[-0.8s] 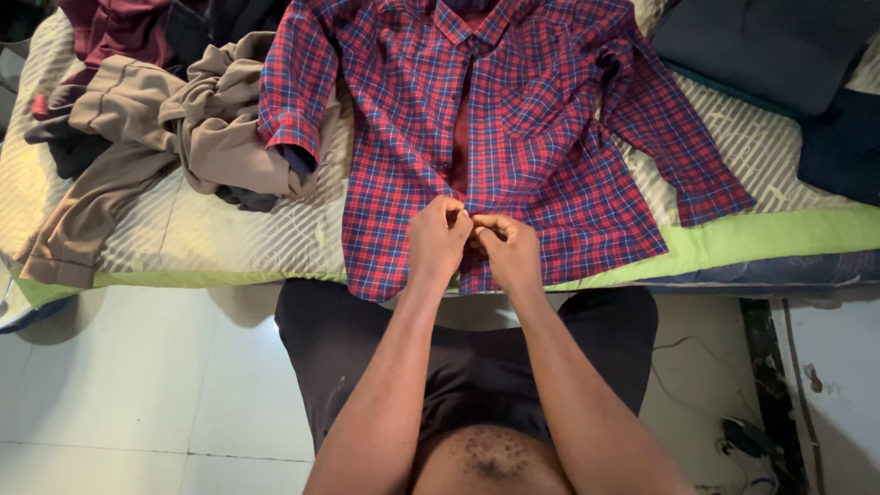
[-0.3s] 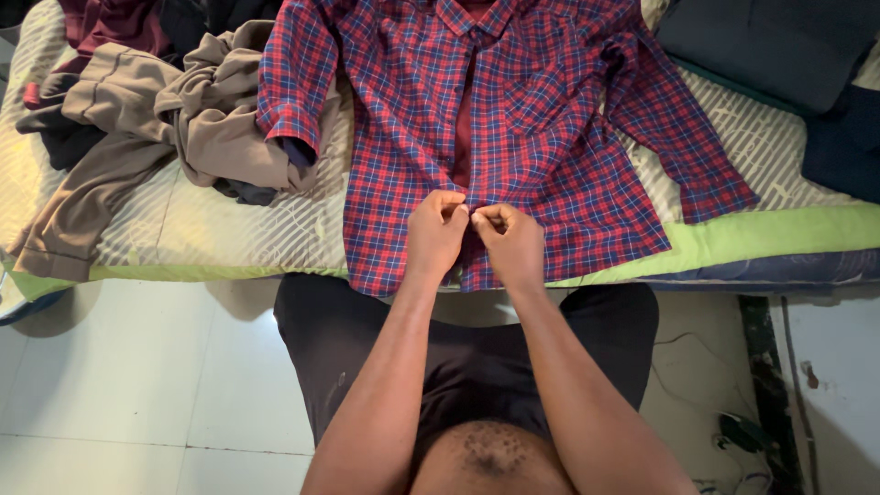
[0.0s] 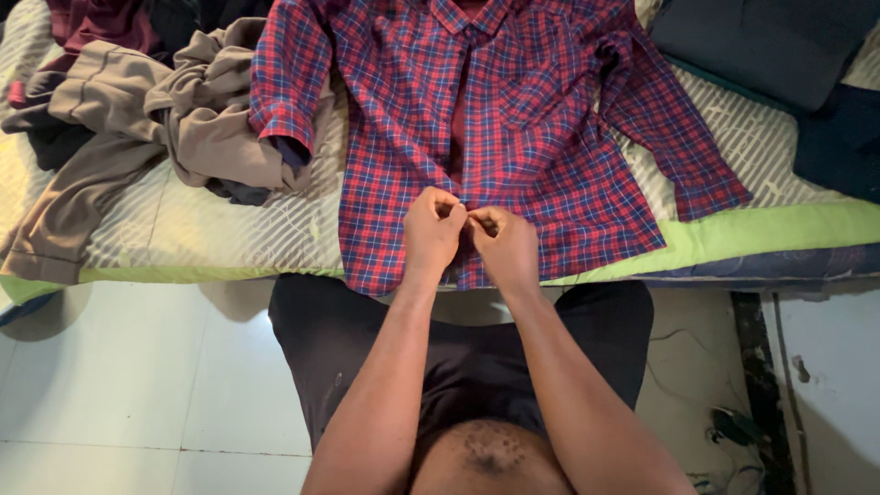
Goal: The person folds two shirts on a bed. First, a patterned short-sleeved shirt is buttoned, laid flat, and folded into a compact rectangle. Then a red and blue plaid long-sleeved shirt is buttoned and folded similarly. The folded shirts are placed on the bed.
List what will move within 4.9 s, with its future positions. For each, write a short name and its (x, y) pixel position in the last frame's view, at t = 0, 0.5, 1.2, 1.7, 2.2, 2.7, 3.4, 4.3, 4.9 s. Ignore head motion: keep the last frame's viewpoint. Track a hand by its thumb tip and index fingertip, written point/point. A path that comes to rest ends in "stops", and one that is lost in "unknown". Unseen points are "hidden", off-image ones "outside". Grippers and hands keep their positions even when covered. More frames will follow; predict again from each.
red and blue plaid long-sleeved shirt: (476, 124) (473, 122) (470, 127) (477, 127) (478, 130) (474, 127) (475, 125) (471, 144) (463, 152)
left hand: (462, 204)/(456, 205) (463, 212)/(468, 208) (468, 215)/(466, 210) (473, 218)/(472, 210) (471, 215)/(469, 208) (468, 216)/(470, 213) (467, 207)/(457, 200) (354, 239)/(344, 222) (433, 210)/(431, 204)
right hand: (470, 218)/(472, 212) (477, 214)/(481, 211) (483, 223)/(486, 218) (485, 221)/(481, 219) (480, 222)/(479, 217) (479, 224)/(479, 216) (474, 215)/(477, 209) (554, 245)/(561, 236) (454, 217)/(478, 215)

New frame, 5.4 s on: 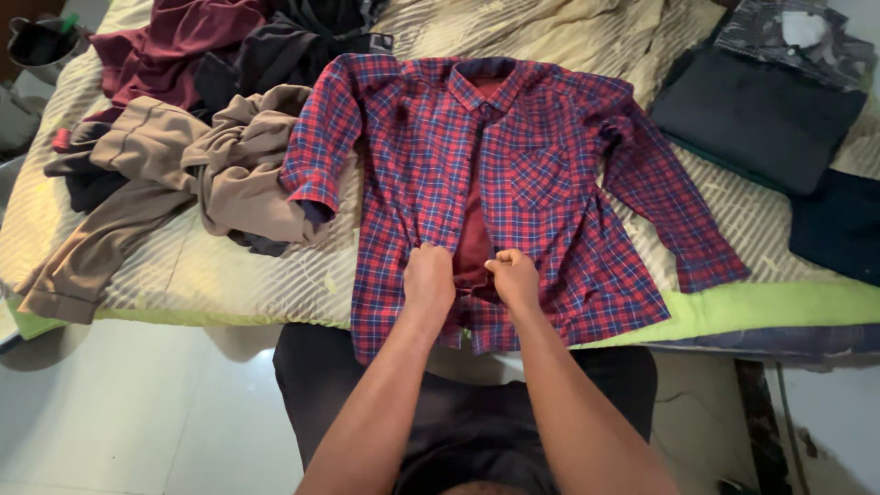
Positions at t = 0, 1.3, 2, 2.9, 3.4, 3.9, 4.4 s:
left hand: (441, 269)/(439, 262) (487, 241)/(484, 236) (488, 231)/(485, 229) (479, 260)/(483, 248) (480, 255)/(482, 250) (487, 245)/(487, 241) (491, 246)/(492, 242)
right hand: (490, 263)/(497, 258) (499, 246)/(504, 236) (501, 251)/(495, 237) (503, 262)/(501, 259) (490, 256)/(497, 249) (504, 253)/(501, 256) (497, 255)/(504, 248)

